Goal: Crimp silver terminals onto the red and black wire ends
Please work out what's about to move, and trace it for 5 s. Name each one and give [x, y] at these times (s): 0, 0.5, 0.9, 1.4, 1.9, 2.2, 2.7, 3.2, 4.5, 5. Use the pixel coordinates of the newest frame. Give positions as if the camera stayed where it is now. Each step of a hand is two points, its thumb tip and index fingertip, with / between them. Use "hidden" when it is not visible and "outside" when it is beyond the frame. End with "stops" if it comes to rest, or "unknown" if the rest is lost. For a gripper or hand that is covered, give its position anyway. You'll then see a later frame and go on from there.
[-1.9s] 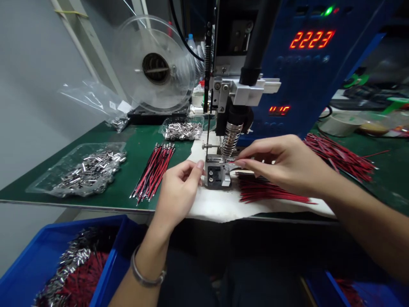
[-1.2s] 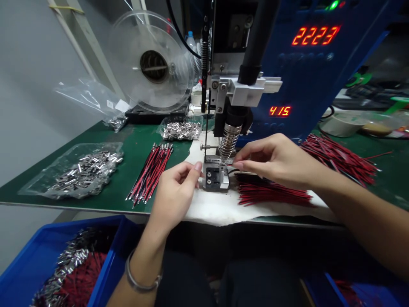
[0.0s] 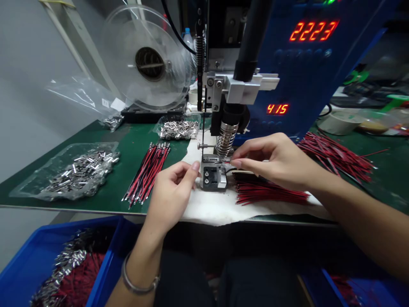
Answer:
red and black wire with silver terminal: [231, 162] [230, 163] [230, 163] [232, 165] [199, 173] [156, 174] [152, 171] [153, 170] hidden hidden
red and black wire: hidden hidden hidden hidden hidden hidden hidden [266, 176] [241, 164] [232, 169]
left hand: [201, 165]/[199, 182] [200, 165]/[198, 183] [201, 166]/[199, 183] [197, 165]/[199, 181] [228, 202]/[235, 214] [161, 165]/[151, 190] [159, 158]/[144, 171] [158, 161]/[148, 159] [102, 168]/[94, 169] [185, 154]/[186, 154]
right hand: [232, 164]/[232, 167] [231, 164]/[231, 167] [233, 164]/[231, 168] [239, 170]/[233, 171] [214, 187]/[202, 184] [250, 177]/[243, 174] [264, 183]/[259, 186] [271, 176]/[267, 180] [248, 164]/[234, 167] [237, 170]/[231, 169]

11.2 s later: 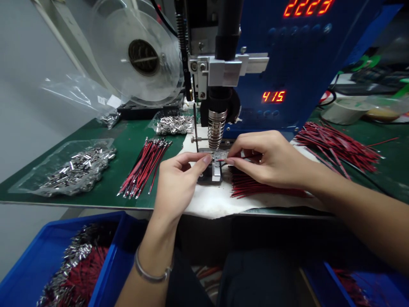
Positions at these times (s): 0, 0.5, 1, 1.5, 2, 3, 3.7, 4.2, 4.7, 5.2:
right hand: [231, 162]/[231, 165] [230, 162]/[231, 165] [230, 162]/[231, 166] [230, 162]/[231, 166] [231, 162]/[231, 166] [230, 159]/[229, 162] [233, 157]/[232, 162] [228, 160]/[226, 163] stops

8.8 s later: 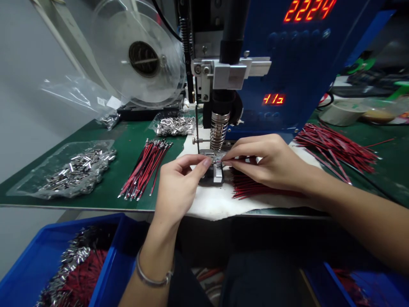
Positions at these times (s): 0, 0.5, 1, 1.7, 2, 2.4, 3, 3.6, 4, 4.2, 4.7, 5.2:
red and black wire: [224, 162] [224, 162] [224, 162] [224, 162] [224, 162] [225, 162] [224, 162] [223, 162] [223, 162] [223, 162] [228, 159] [236, 168]
left hand: [213, 159]/[209, 161] [212, 160]/[209, 160] [211, 160]/[210, 160] [210, 160]/[207, 161] [204, 158]/[202, 161] [198, 158]/[199, 164] [197, 158]/[199, 167] [198, 158]/[199, 168] [197, 158]/[199, 171] [198, 158]/[198, 171] [196, 159]/[199, 172] [218, 182]/[222, 176]
right hand: [229, 162]/[222, 166] [230, 162]/[222, 165] [228, 163]/[223, 165] [229, 161]/[222, 165] [230, 162]/[223, 165] [228, 162]/[222, 164] [228, 161]/[222, 163] [228, 162]/[223, 165] [228, 162]/[223, 166] [228, 162]/[222, 166] [233, 161]/[226, 164] [238, 171]/[234, 175]

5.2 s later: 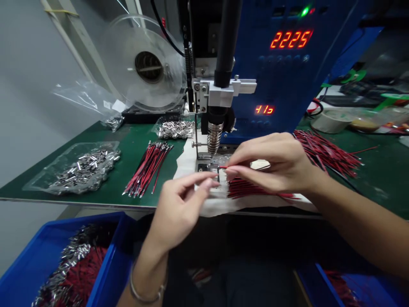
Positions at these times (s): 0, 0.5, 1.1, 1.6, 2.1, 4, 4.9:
red and black wire: [229, 169] [194, 189] [151, 161] [149, 164] hidden hidden hidden
red and black wire: hidden hidden hidden hidden [242, 172] [230, 167] [223, 165]
left hand: [213, 181]/[217, 176] [194, 178]/[197, 188] [154, 152]/[146, 157] [151, 155]/[145, 159] unknown
right hand: [230, 171]/[227, 175] [231, 182]/[227, 178] [249, 183]/[251, 184] [245, 179]/[251, 179] [244, 176]/[240, 175] [233, 171]/[231, 172] [223, 166]/[225, 169]

